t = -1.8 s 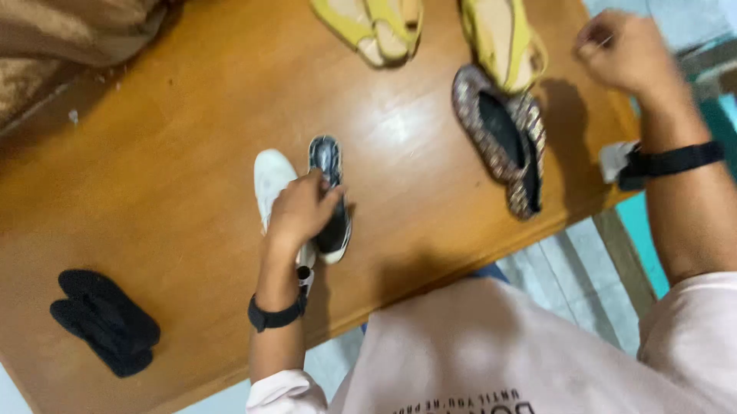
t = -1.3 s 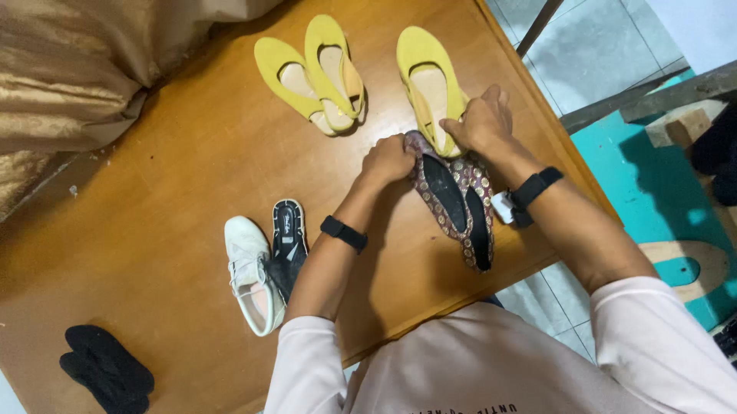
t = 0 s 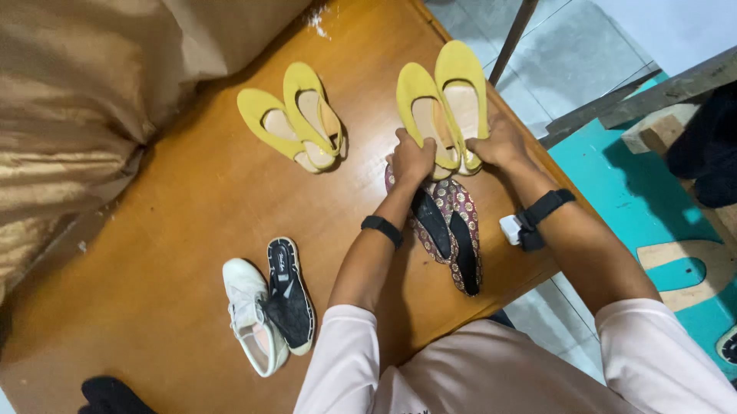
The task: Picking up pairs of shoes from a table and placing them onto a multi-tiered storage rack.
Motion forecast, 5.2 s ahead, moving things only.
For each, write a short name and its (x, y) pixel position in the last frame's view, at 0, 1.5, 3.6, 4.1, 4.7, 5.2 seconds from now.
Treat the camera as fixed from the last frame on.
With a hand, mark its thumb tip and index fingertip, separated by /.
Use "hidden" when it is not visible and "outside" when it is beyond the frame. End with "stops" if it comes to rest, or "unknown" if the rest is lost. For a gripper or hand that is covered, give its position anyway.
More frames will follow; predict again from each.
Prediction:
yellow slingback flat: (463, 103) outside hidden hidden hidden hidden
yellow slingback flat: (425, 117) outside hidden hidden hidden hidden
left hand: (430, 141)/(406, 135) outside unknown
right hand: (469, 143)/(483, 123) outside unknown

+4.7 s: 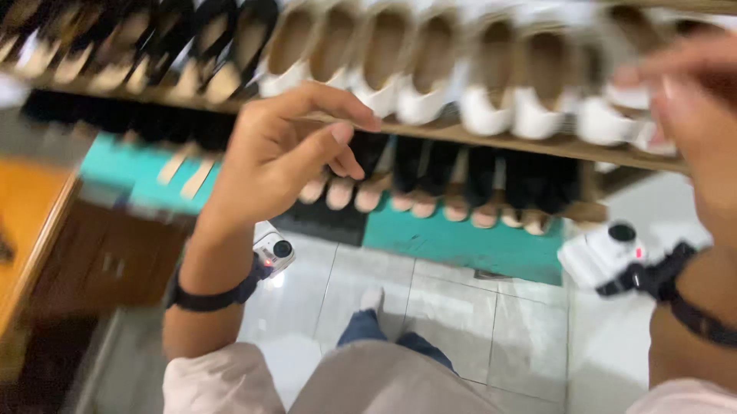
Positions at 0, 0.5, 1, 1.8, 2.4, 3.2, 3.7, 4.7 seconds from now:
left hand: (341, 121)/(359, 111) (13, 379)/(21, 367) outside outside outside outside outside outside
right hand: (668, 104)/(652, 98) (207, 262)/(203, 256) (39, 310)/(39, 307) outside outside outside outside outside

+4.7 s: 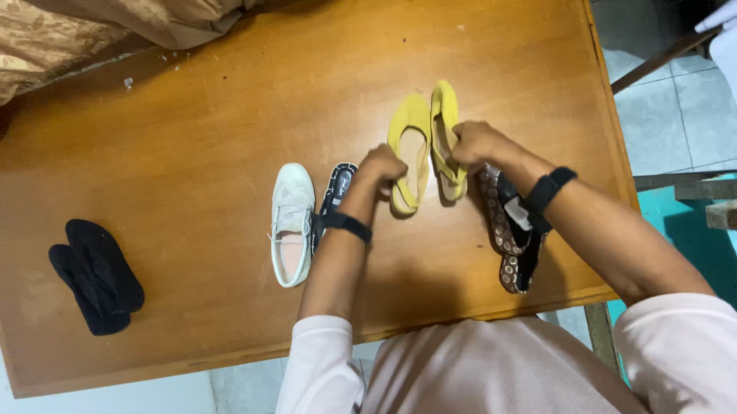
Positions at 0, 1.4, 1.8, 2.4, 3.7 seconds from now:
yellow slingback flat: (409, 152) outside outside outside hidden
yellow slingback flat: (447, 138) outside outside outside hidden
left hand: (404, 171)/(399, 169) outside outside outside unknown
right hand: (451, 159)/(452, 149) outside outside outside unknown

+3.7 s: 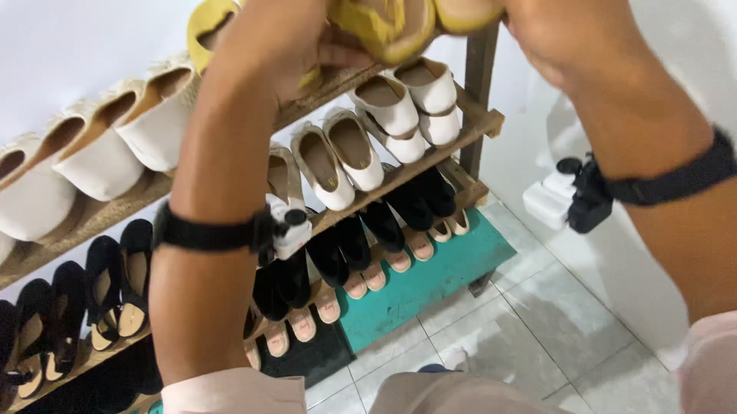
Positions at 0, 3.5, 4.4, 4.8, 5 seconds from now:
left hand: outside (295, 141)/(295, 131) outside outside outside

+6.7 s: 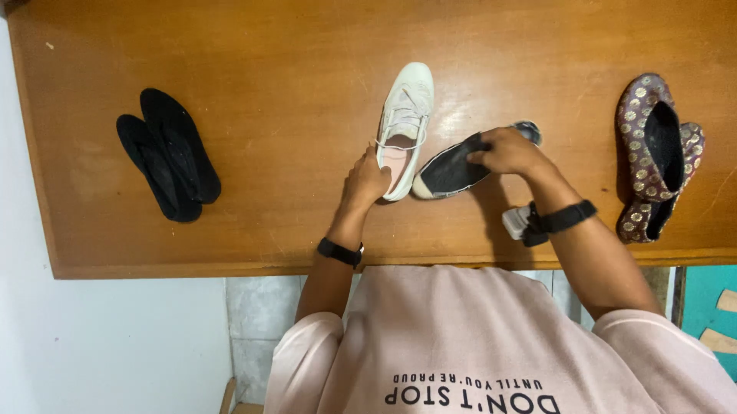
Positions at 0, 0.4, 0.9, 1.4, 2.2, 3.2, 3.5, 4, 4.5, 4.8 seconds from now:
white lace-up sneaker: (404, 130) (396, 137) (401, 136) (407, 133) (401, 137) (403, 155) (400, 150) (418, 163) (435, 178) (436, 183)
black espadrille mule: (470, 162) (488, 126) (454, 127) (451, 127) (446, 135) (446, 152) (445, 149) (467, 164) (487, 180) (489, 182)
left hand: (385, 169)/(368, 148) (391, 178)/(369, 155) (404, 181)/(374, 154) (418, 184)/(388, 160) (407, 186)/(389, 165) (412, 203)/(389, 190) (409, 208)/(381, 189) (435, 231)/(412, 205) (476, 258)/(450, 228) (486, 268)/(458, 233)
right hand: (471, 158)/(478, 151) (512, 116)/(506, 118) (455, 176)/(491, 144) (442, 183)/(477, 150) (452, 181)/(466, 164) (431, 210)/(469, 176) (433, 207)/(463, 183) (485, 222)/(494, 203) (521, 243)/(522, 220) (535, 250)/(534, 223)

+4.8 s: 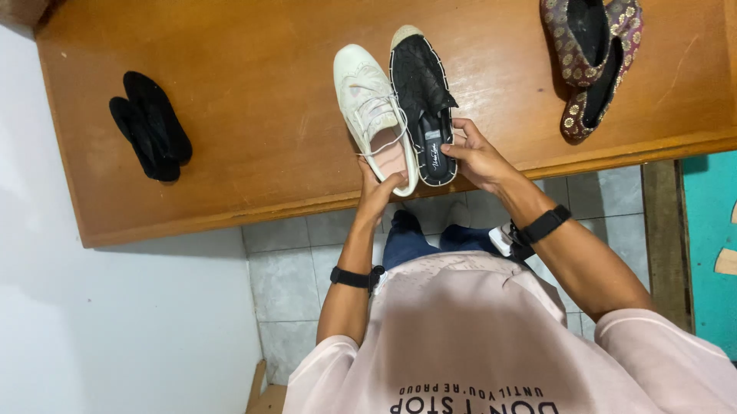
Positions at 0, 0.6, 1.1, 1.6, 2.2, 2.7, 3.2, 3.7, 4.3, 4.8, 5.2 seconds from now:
white lace-up sneaker: (375, 117) (447, 132) (443, 121) (604, 243) outside outside outside outside outside outside outside
black espadrille mule: (424, 106) (505, 146) (504, 138) (651, 285) outside outside outside outside outside outside outside
left hand: (402, 174)/(374, 146) (430, 196)/(433, 155) (424, 181)/(426, 142) (550, 287)/(561, 250) outside outside outside outside outside outside outside
right hand: (444, 147)/(444, 122) (491, 204)/(512, 172) (486, 195)/(512, 166) (599, 329)/(636, 316) outside outside outside outside outside outside outside

